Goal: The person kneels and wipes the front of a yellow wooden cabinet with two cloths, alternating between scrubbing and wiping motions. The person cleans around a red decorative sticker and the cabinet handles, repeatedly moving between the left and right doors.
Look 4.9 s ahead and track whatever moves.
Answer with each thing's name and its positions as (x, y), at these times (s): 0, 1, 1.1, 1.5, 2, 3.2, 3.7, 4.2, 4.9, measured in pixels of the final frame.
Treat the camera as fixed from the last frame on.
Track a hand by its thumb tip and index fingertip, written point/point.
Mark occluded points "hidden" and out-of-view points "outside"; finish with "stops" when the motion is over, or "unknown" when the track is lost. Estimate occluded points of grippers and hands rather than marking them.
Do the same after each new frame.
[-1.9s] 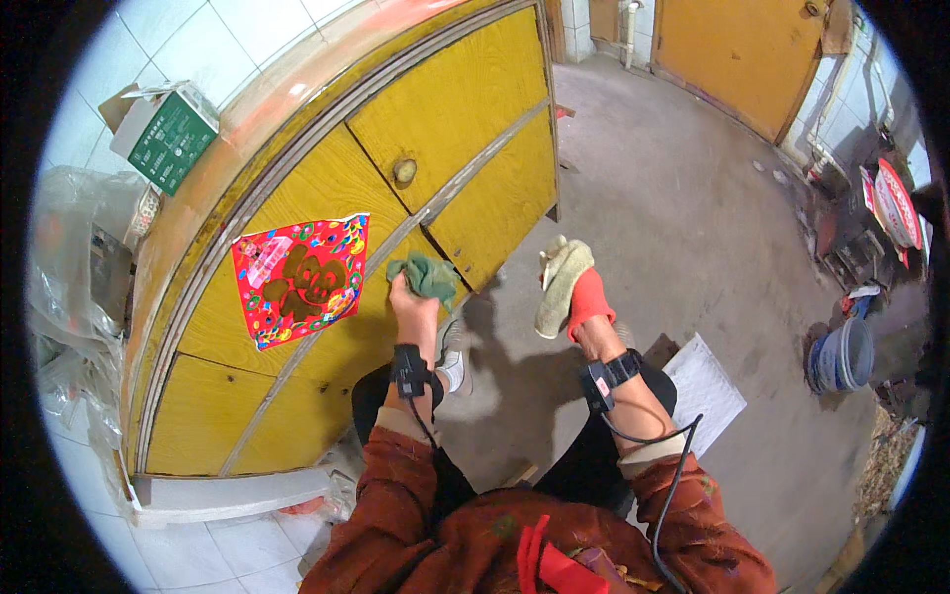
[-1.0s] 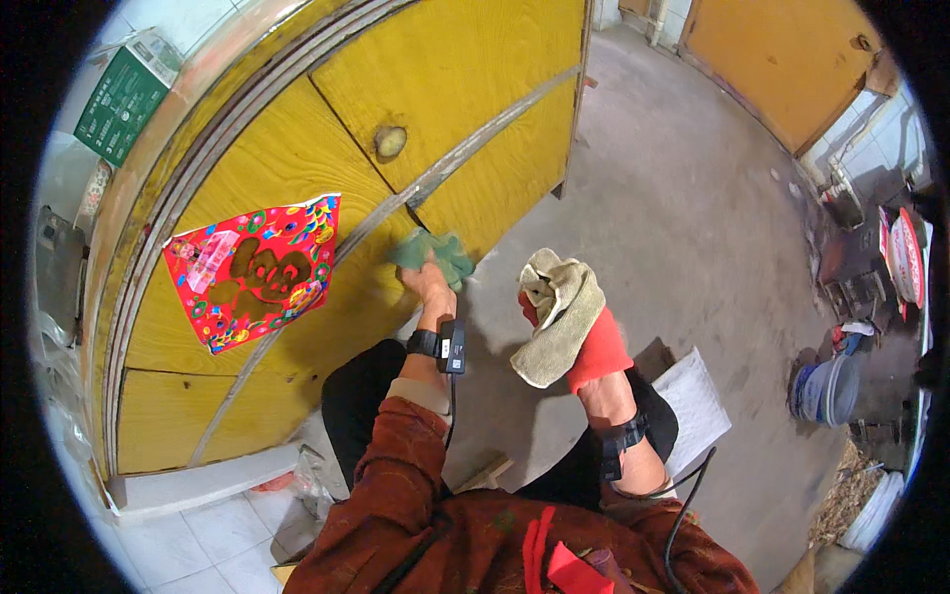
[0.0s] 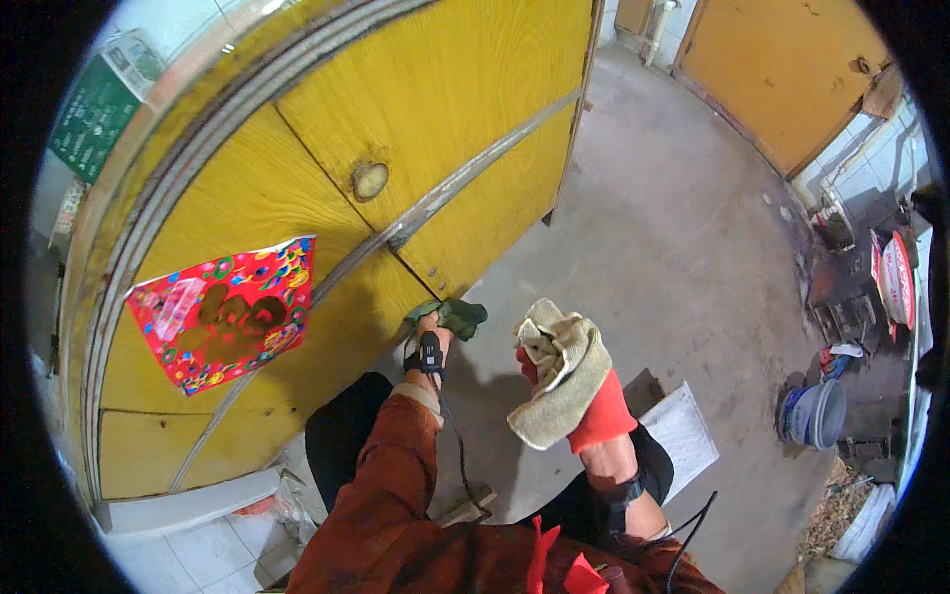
green checkered cloth: (451, 315) (429, 292) (432, 295) (443, 315) (469, 301) (522, 112) (525, 85) (464, 14) (294, 118)
cream towel cloth: (561, 371) (542, 359) (545, 365) (554, 376) (546, 361) (529, 359) (554, 349) (549, 350) (542, 336)
left hand: (446, 312)/(452, 305) (410, 290)/(413, 297) (417, 295)/(420, 300) (442, 309)/(441, 309) (461, 311)/(447, 282) (551, 135)/(564, 130) (520, 118)/(525, 114) (438, 48)/(460, 38) (276, 174)/(300, 142)
right hand: (579, 336)/(549, 325) (558, 322)/(537, 315) (554, 326)/(534, 318) (575, 338)/(538, 329) (570, 317)/(548, 314) (498, 340)/(501, 326) (574, 308)/(562, 305) (554, 305)/(552, 316) (566, 292)/(554, 298)

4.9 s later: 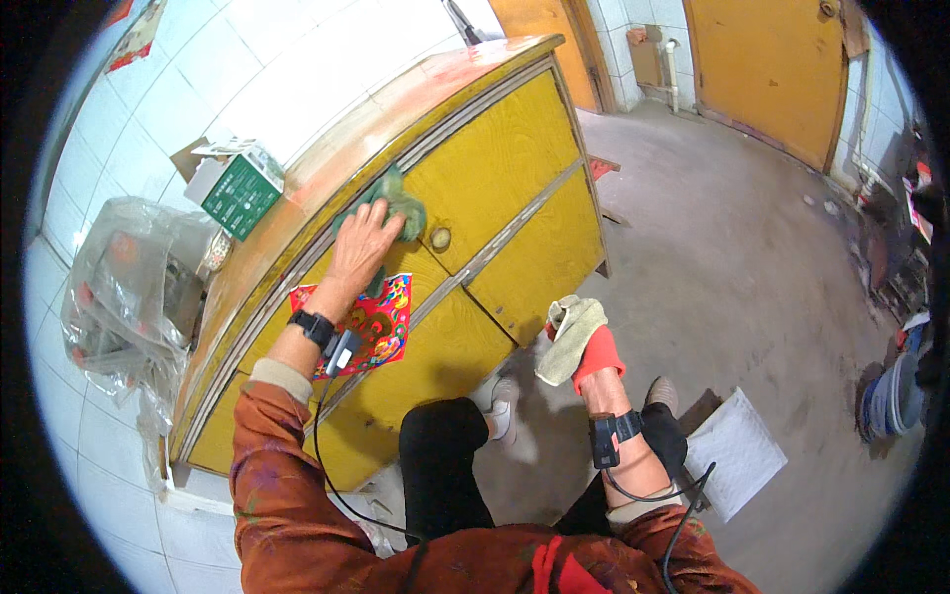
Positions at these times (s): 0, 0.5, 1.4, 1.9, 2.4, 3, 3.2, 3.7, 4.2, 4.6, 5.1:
green checkered cloth: (393, 205) (408, 255) (382, 406) (424, 379) (461, 365) (499, 390) (504, 396) (405, 393) (419, 397) (450, 407) (476, 426)
cream towel cloth: (570, 336) (566, 341) (567, 343) (560, 350) (553, 360) (548, 366) (549, 366) (559, 362) (550, 366) (544, 368) (520, 368)
left hand: (386, 235)/(398, 218) (419, 285)/(427, 264) (387, 419)/(382, 406) (426, 391)/(416, 383) (458, 379)/(446, 368) (492, 398)/(488, 395) (494, 406)/(489, 397) (397, 406)/(389, 391) (406, 400)/(394, 392) (438, 409)/(426, 401) (473, 436)/(467, 427)
right hand: (583, 301)/(574, 306) (576, 310)/(564, 312) (571, 312)/(559, 312) (562, 319)/(550, 318) (555, 328)/(544, 326) (566, 353)/(552, 350) (557, 353)/(547, 348) (561, 330)/(548, 329) (551, 334)/(539, 336) (542, 341)/(534, 339) (537, 338)/(520, 351)

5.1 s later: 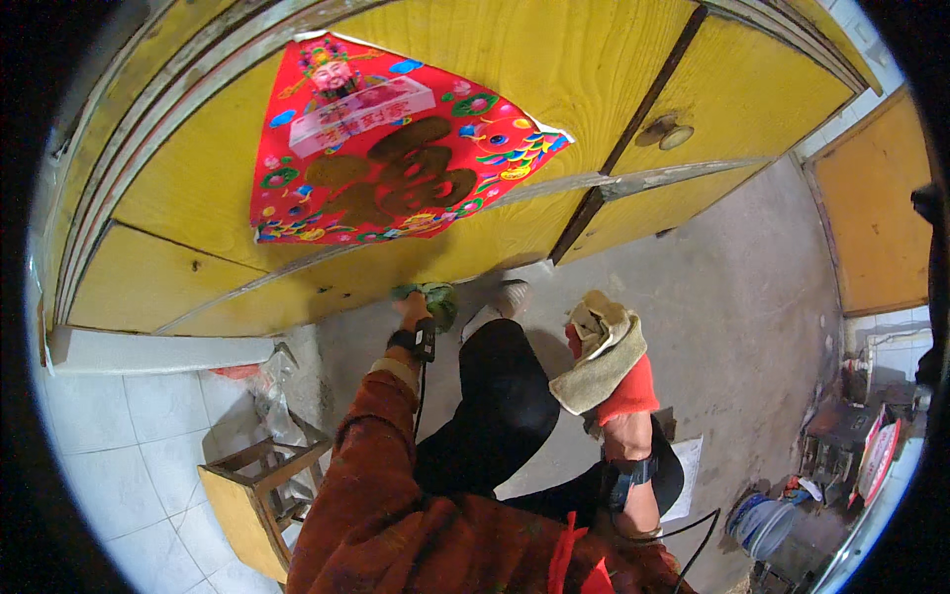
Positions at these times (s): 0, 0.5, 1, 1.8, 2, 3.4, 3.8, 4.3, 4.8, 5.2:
green checkered cloth: (432, 301) (415, 306) (566, 382) (461, 526) (412, 544) (344, 363) (342, 389) (341, 375) (337, 375) (307, 418)
cream towel cloth: (600, 350) (596, 340) (581, 431) (581, 543) (567, 533) (374, 490) (419, 423) (401, 395) (481, 406) (488, 404)
left hand: (423, 312)/(421, 297) (401, 309)/(398, 277) (532, 397)/(562, 353) (350, 514)/(378, 492) (260, 554)/(281, 551) (364, 402)/(374, 360) (337, 392)/(348, 352) (343, 386)/(356, 350) (327, 366)/(344, 334) (221, 375)/(229, 336)
right hand: (647, 334)/(609, 325) (624, 305)/(603, 294) (594, 408)/(586, 374) (611, 527)/(614, 481) (578, 524)/(572, 485) (399, 515)/(388, 497) (427, 407)/(415, 367) (390, 406)/(413, 366) (484, 375)/(480, 355) (467, 376)/(450, 350)

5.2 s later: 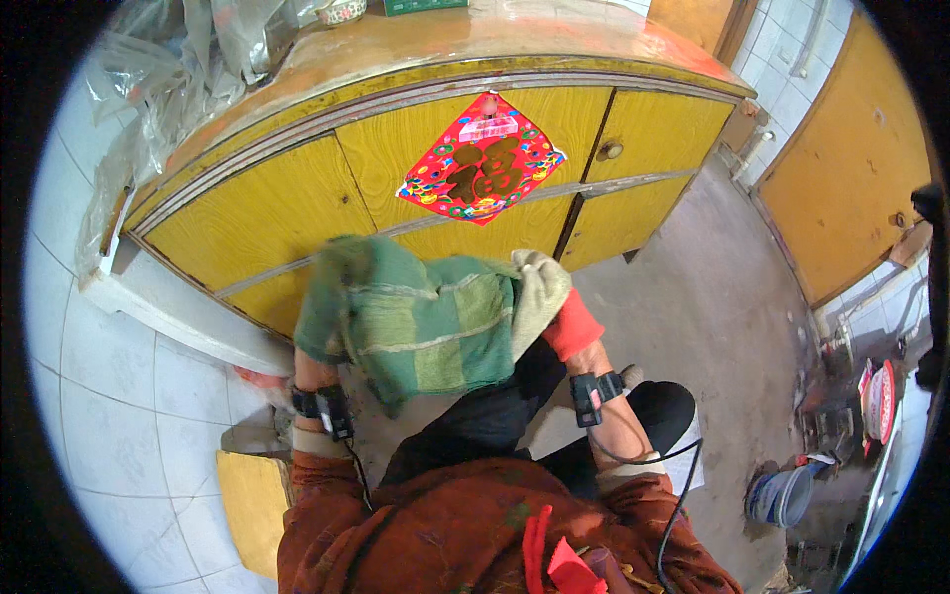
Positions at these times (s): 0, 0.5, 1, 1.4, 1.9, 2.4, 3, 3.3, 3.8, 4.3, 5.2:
green checkered cloth: (408, 316) (425, 323) (420, 341) (429, 298) (469, 277) (515, 282) (417, 277) (403, 287) (453, 305) (477, 277) (548, 211)
cream towel cloth: (537, 294) (517, 290) (485, 317) (587, 314) (605, 305) (613, 312) (603, 316) (592, 317) (583, 303) (587, 306) (599, 261)
left hand: (342, 280)/(352, 257) (419, 323)/(428, 304) (431, 315)/(439, 299) (429, 295)/(430, 285) (470, 273)/(467, 266) (525, 281)/(524, 275) (424, 301)/(421, 297) (420, 299)/(416, 295) (457, 303)/(452, 298) (474, 285)/(473, 279) (541, 248)/(549, 226)
right hand: (525, 272)/(513, 261) (515, 256)/(496, 243) (489, 295)/(481, 291) (610, 288)/(599, 284) (625, 300)/(612, 288) (635, 303)/(619, 294) (619, 294)/(609, 293) (607, 298)/(598, 295) (602, 288)/(591, 285) (607, 292)/(599, 287) (605, 256)/(600, 256)

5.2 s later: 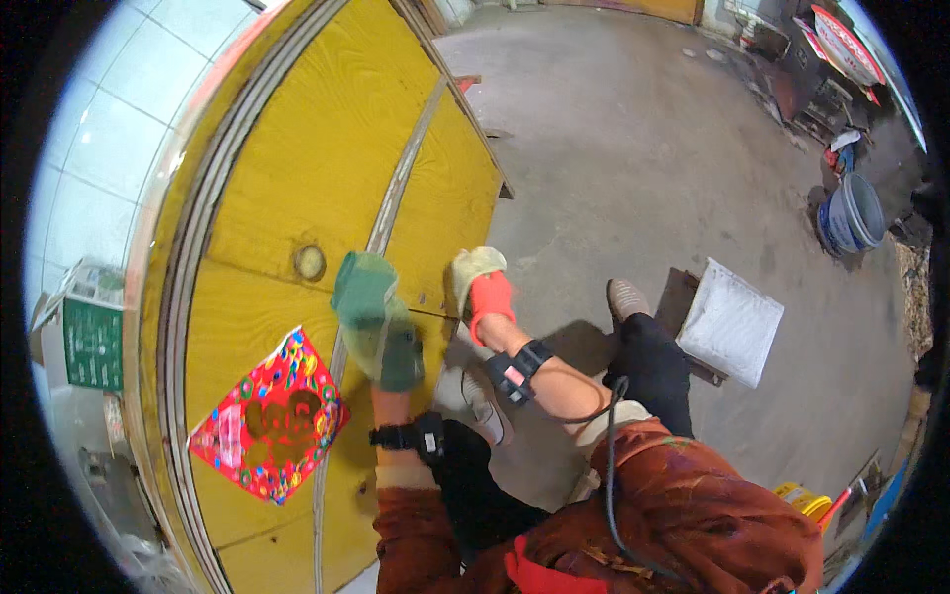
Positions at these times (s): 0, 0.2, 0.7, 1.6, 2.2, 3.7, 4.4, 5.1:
green checkered cloth: (376, 319) (371, 337) (355, 351) (353, 337) (358, 334) (354, 336) stops
cream towel cloth: (475, 272) (442, 258) (486, 251) (457, 261) (448, 261) (439, 265) (450, 251) (455, 235)
left hand: (411, 354)/(393, 329) (405, 372)/(385, 346) (397, 377)/(374, 348) (390, 342)/(363, 309) (403, 342)/(360, 305) (397, 343)/(366, 306) (397, 344)/(365, 309) (393, 346)/(359, 311)
right hand: (473, 265)/(471, 263) (423, 274)/(433, 253) (467, 248)/(468, 245) (467, 261)/(463, 246) (424, 273)/(434, 269) (420, 280)/(428, 283) (419, 265)/(429, 272) (432, 245)/(445, 242)

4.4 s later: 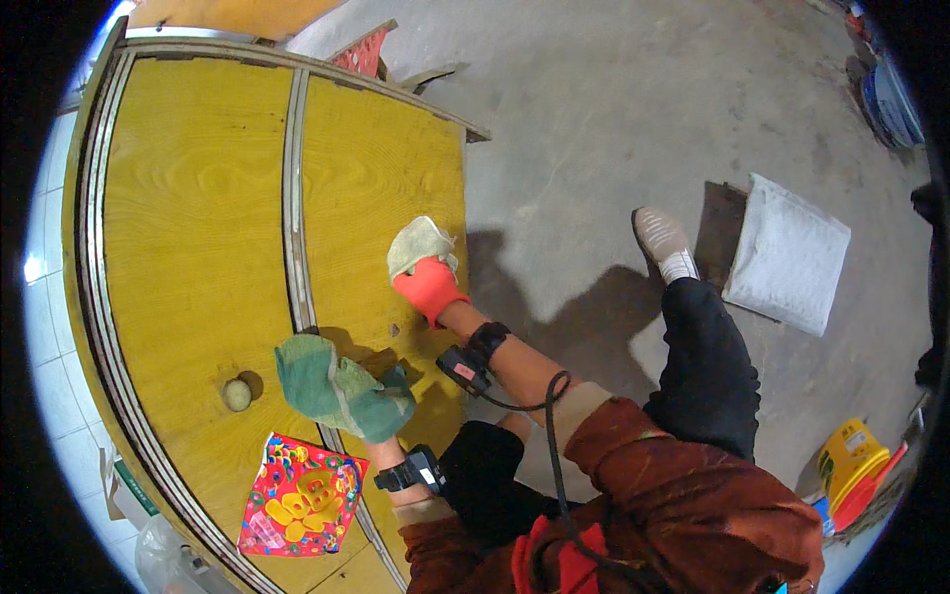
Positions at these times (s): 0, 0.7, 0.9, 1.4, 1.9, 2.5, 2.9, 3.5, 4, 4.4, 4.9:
green checkered cloth: (343, 388) (343, 389) (343, 389) (343, 389) (344, 388) (344, 386) (348, 386) (352, 395) (357, 376) (355, 391) (366, 376)
cream towel cloth: (422, 244) (422, 222) (419, 220) (420, 222) (405, 199) (400, 201) (318, 208) (432, 119) (416, 280) (395, 127) (463, 180)
left hand: (393, 374)/(341, 362) (392, 373)/(339, 360) (391, 373)/(338, 357) (391, 370)/(335, 351) (392, 376)/(344, 360) (392, 375)/(347, 360) (393, 374)/(346, 356) (393, 385)/(358, 367) (395, 373)/(366, 352) (392, 380)/(367, 360) (392, 385)/(369, 369)
right hand: (389, 278)/(408, 274) (396, 247)/(414, 232) (390, 254)/(408, 238) (395, 257)/(413, 236) (377, 227)/(394, 213) (378, 232)/(395, 210) (317, 242)/(315, 208) (417, 167)/(419, 152) (373, 283)/(371, 253) (381, 147)/(389, 121) (421, 165)/(427, 148)

